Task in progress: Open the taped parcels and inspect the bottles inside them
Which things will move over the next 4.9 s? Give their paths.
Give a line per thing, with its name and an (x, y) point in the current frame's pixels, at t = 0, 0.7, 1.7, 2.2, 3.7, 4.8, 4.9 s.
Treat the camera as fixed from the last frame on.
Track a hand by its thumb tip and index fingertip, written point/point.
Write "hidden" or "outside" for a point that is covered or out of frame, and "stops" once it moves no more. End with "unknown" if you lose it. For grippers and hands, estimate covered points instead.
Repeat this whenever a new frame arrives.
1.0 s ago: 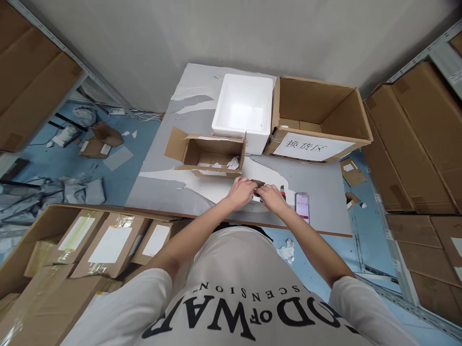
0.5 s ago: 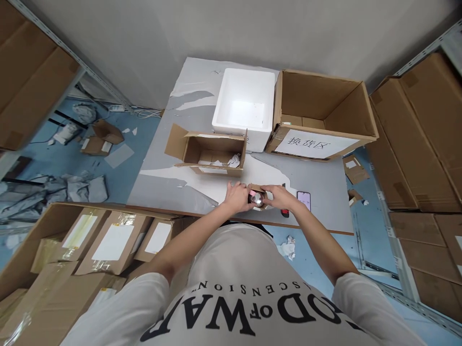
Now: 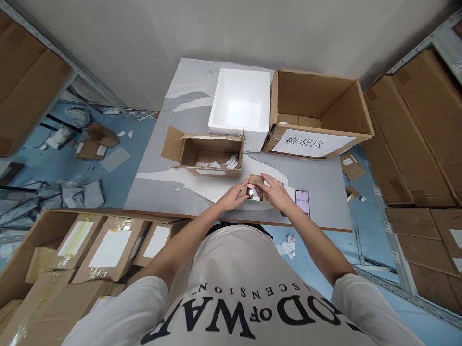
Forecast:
pink bottle: (254, 193) (251, 190) (259, 183) (254, 190) (256, 179) (266, 185) (266, 184)
green and white product box: (255, 190) (252, 188) (246, 193) (246, 186) stops
left hand: (247, 197)/(249, 180) (254, 205)/(248, 182) (249, 207)/(243, 182) (261, 209)/(251, 184) (248, 204)/(246, 189) (246, 198)/(255, 191) (245, 195)/(255, 191)
right hand: (266, 193)/(256, 185) (252, 196)/(258, 190) (280, 163)/(281, 152) (261, 147)/(264, 154) (277, 171)/(292, 149) (283, 165)/(283, 153) (283, 163)/(283, 151)

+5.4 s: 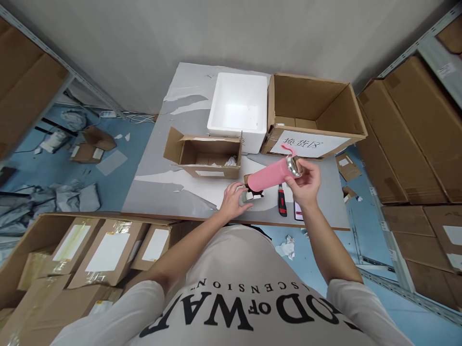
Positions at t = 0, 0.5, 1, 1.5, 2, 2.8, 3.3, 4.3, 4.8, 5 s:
pink bottle: (271, 175) (267, 183) (259, 192) (255, 194) (253, 194) hidden hidden hidden hidden hidden
green and white product box: (249, 192) (248, 192) (247, 195) (249, 194) (252, 192) (256, 189) (255, 191) (283, 143) (296, 121) (287, 126)
left hand: (252, 205)/(249, 190) (249, 202)/(249, 195) (252, 201)/(248, 195) (251, 202)/(247, 196) (248, 201)/(247, 194) (251, 198)/(252, 194) (251, 197)/(249, 193) (218, 178)/(212, 170) (204, 180)/(183, 166) (182, 179)/(167, 172)
right hand: (286, 178)/(298, 160) (276, 187)/(285, 173) (261, 200)/(255, 182) (256, 204)/(254, 189) (254, 204)/(251, 189) (259, 196)/(258, 188) (257, 198)/(255, 191) unknown

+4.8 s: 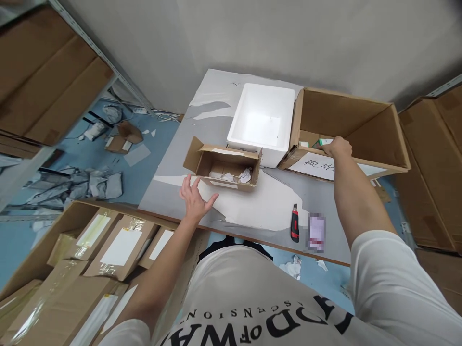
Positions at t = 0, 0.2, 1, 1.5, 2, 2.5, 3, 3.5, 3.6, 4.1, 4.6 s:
green and white product box: (324, 143) (313, 147) stops
opened cardboard parcel with white labels: (227, 167) (227, 167) (229, 169) (226, 191) (256, 212) (264, 201) stops
red and black utility knife: (295, 223) (295, 223) (295, 223) (295, 223) (295, 223) (295, 223) (298, 220) (306, 187) (268, 187) (247, 191) (260, 197)
left hand: (218, 195)/(199, 178) (197, 188)/(184, 179) (205, 188)/(206, 181) (201, 209)/(200, 197) (221, 209)/(218, 186) (243, 205)/(237, 187) (257, 219)/(263, 206) (256, 220)/(262, 206) (254, 220)/(259, 206) (250, 217)/(257, 205) (250, 216)/(258, 206)
right hand: (321, 143)/(332, 148) (320, 132)/(324, 146) (257, 198)/(257, 184) (248, 219)/(257, 205) (297, 233)/(298, 211) (298, 209)/(290, 200) (290, 222)/(296, 218) (295, 199)/(293, 178) (280, 199)/(272, 181) (264, 198)/(245, 189) (281, 203)/(258, 194)

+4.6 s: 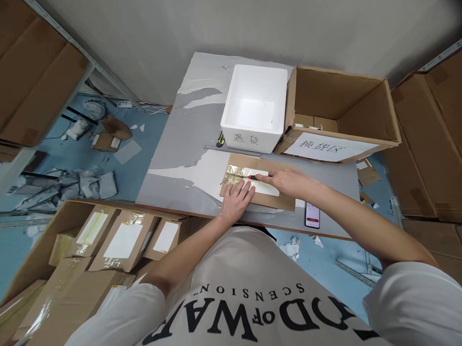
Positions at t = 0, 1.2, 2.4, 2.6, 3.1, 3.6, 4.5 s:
opened cardboard parcel with white labels: (258, 183) (263, 182) (258, 180) (266, 175) outside (365, 276) (365, 276)
red and black utility knife: (258, 178) (340, 192) (293, 201) stops
left hand: (248, 200)/(255, 189) (252, 201)/(257, 187) (233, 200)/(225, 186) (236, 198)/(227, 182) (394, 252)/(397, 213) (353, 253)/(363, 231) (247, 191)/(252, 191)
right hand: (278, 182)/(255, 176) (354, 209)/(344, 191) (275, 213)/(279, 196) (285, 213)/(288, 197) (372, 231)/(392, 218) unknown

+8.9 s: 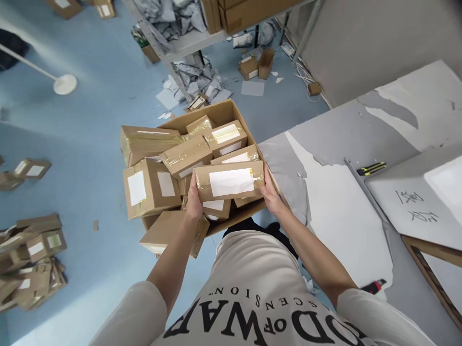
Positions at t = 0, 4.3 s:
sealed taped cardboard parcel: (230, 181) (341, 241)
left hand: (190, 186)/(199, 169) (323, 238)/(326, 223)
right hand: (263, 188)/(265, 164) (341, 278)/(354, 271)

